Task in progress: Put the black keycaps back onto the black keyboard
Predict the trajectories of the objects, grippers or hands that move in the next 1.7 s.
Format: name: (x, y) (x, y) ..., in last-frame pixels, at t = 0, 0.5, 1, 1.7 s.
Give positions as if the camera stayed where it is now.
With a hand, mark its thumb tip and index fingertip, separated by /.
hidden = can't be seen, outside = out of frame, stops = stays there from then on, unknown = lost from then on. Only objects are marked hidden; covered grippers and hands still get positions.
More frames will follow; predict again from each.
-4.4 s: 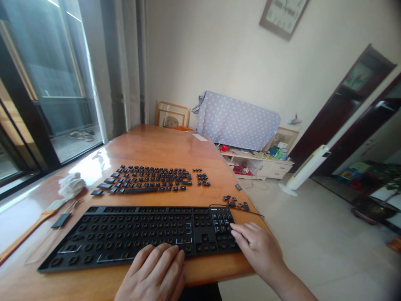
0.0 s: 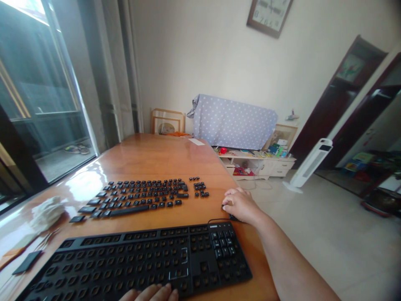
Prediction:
black keycap: (224, 207) (223, 211) (223, 264) (221, 262)
right hand: (225, 207)/(224, 207) (225, 214)/(223, 213) (229, 265)/(223, 266) (228, 267)/(220, 268)

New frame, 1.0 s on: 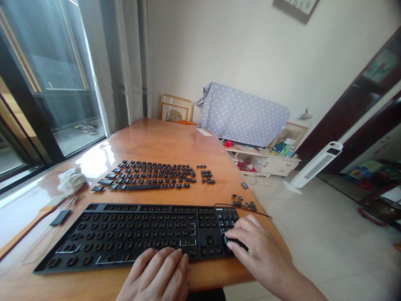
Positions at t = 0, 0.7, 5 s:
right hand: (232, 241)/(226, 242) (231, 243)/(223, 243) (235, 195)/(235, 196)

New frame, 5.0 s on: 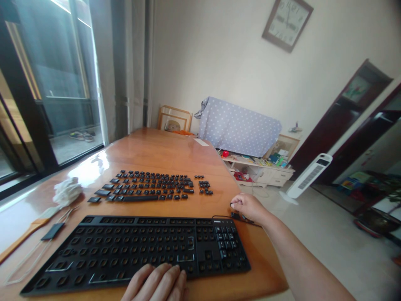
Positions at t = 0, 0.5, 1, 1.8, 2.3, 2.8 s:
black keycap: (232, 205) (232, 240) (230, 251) stops
right hand: (233, 206)/(233, 207) (236, 243)/(232, 241) (235, 256)/(231, 253) (236, 267)/(228, 248) (227, 278)/(226, 250) (236, 280)/(233, 253)

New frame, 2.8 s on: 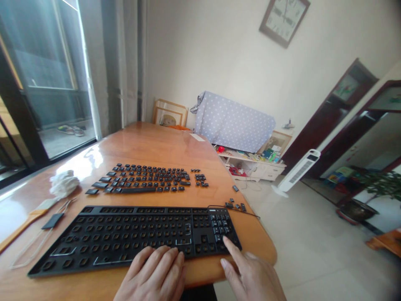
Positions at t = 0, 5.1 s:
right hand: (228, 260)/(226, 238) (242, 261)/(227, 237)

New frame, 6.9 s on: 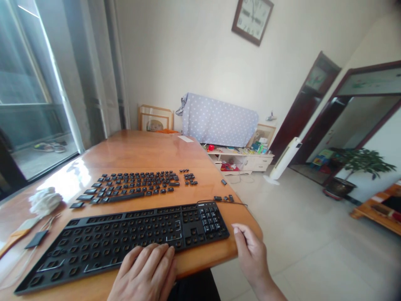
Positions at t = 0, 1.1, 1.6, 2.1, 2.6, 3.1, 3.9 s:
black keycap: (218, 199) (218, 199) (216, 197) (217, 198) (216, 212) (213, 235) (213, 239)
right hand: (237, 230)/(232, 228) (225, 197)/(223, 197) (220, 198)/(218, 198) (220, 197)/(220, 199) (219, 214)/(217, 214) (218, 234)/(214, 235) (220, 244)/(211, 234)

